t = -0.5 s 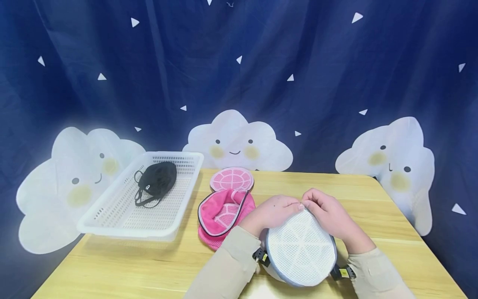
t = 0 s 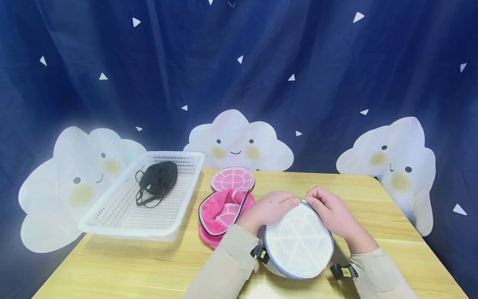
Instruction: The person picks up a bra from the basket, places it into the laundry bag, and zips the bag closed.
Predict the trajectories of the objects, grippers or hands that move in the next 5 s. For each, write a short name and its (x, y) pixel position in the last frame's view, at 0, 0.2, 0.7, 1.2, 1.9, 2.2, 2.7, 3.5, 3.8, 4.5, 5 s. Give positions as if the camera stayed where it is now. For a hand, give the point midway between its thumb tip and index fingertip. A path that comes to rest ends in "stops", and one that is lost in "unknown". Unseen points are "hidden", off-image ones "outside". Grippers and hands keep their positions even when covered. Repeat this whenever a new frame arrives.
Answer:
left hand: (298, 205) (296, 203) (293, 196) (297, 204) (305, 211) (304, 210) (298, 207) (294, 199) (299, 197) (301, 213) (300, 211)

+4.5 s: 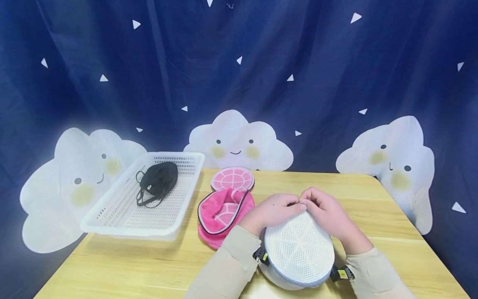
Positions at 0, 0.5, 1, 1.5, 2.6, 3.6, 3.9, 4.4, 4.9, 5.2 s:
white mesh laundry bag: (298, 249) (297, 248) (294, 239) (294, 234) (301, 242) (297, 244) (294, 240) (293, 233) (293, 228) (293, 226)
left hand: (300, 212) (299, 211) (292, 202) (291, 198) (300, 206) (295, 206) (293, 204) (290, 199) (287, 194) (285, 192)
right hand: (302, 203) (302, 202) (307, 198) (308, 197) (308, 197) (305, 200) (306, 199) (308, 197) (313, 194) (312, 193)

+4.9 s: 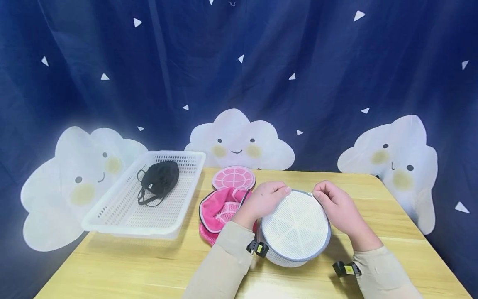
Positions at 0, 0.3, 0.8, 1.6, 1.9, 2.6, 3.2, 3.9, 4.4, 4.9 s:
white mesh laundry bag: (295, 228) (295, 226) (293, 201) (310, 203) (310, 205) (306, 203) (302, 202) stops
pink mesh laundry bag: (223, 208) (223, 208) (223, 208) (223, 208) (223, 208) (223, 208) (223, 208) (224, 218) stops
left hand: (288, 194) (286, 192) (271, 172) (287, 185) (289, 190) (281, 186) (264, 187) (198, 164) (172, 163) (164, 171)
right hand: (315, 194) (314, 193) (317, 183) (332, 181) (333, 185) (334, 182) (293, 188) (245, 191) (237, 193) (239, 204)

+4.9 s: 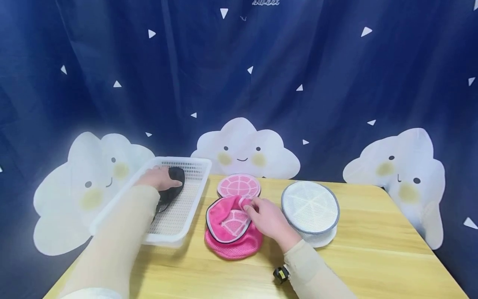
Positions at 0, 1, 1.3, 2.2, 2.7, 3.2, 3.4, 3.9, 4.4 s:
pink mesh laundry bag: (233, 223) (233, 224) (233, 226) (231, 228) (234, 231) (240, 236) (241, 233) (241, 228) (242, 227)
black bra: (173, 187) (178, 176) (181, 174) (206, 164) (236, 175) (246, 202) (245, 212) (250, 217) (245, 222)
left hand: (171, 176) (173, 185) (175, 179) (204, 167) (235, 182) (243, 209) (243, 220) (242, 231) (235, 209)
right hand: (245, 212) (251, 211) (252, 216) (253, 206) (255, 204) (258, 198) (259, 195) (267, 191) (264, 191)

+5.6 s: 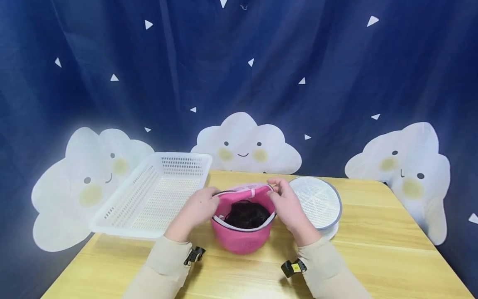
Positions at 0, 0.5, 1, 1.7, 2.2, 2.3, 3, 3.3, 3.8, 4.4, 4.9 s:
pink mesh laundry bag: (243, 222) (243, 227) (242, 226) (244, 230) (245, 228) (245, 228) (245, 229) (244, 229) (245, 225) (246, 228) (245, 232)
left hand: (219, 196) (227, 200) (219, 189) (235, 201) (229, 192) (228, 190) (230, 191) (230, 189) (230, 191) (230, 192) (232, 195)
right hand: (267, 188) (258, 192) (256, 194) (260, 195) (265, 195) (267, 195) (269, 189) (265, 189) (263, 193) (262, 191) (262, 195)

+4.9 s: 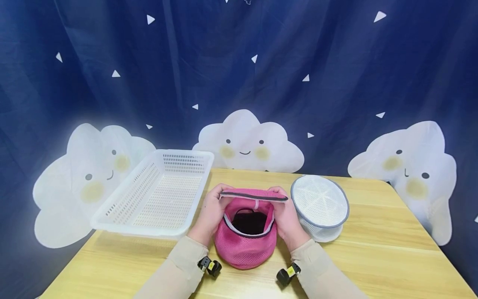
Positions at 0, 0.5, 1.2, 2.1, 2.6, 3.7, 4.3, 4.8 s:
pink mesh laundry bag: (247, 231) (247, 231) (249, 227) (252, 230) (255, 237) (252, 242) (252, 239) (251, 231)
left hand: (234, 193) (234, 195) (231, 193) (232, 194) (245, 200) (252, 206) (246, 200) (241, 195)
right hand: (264, 193) (264, 195) (269, 193) (265, 186) (258, 198) (257, 202) (264, 193) (268, 189)

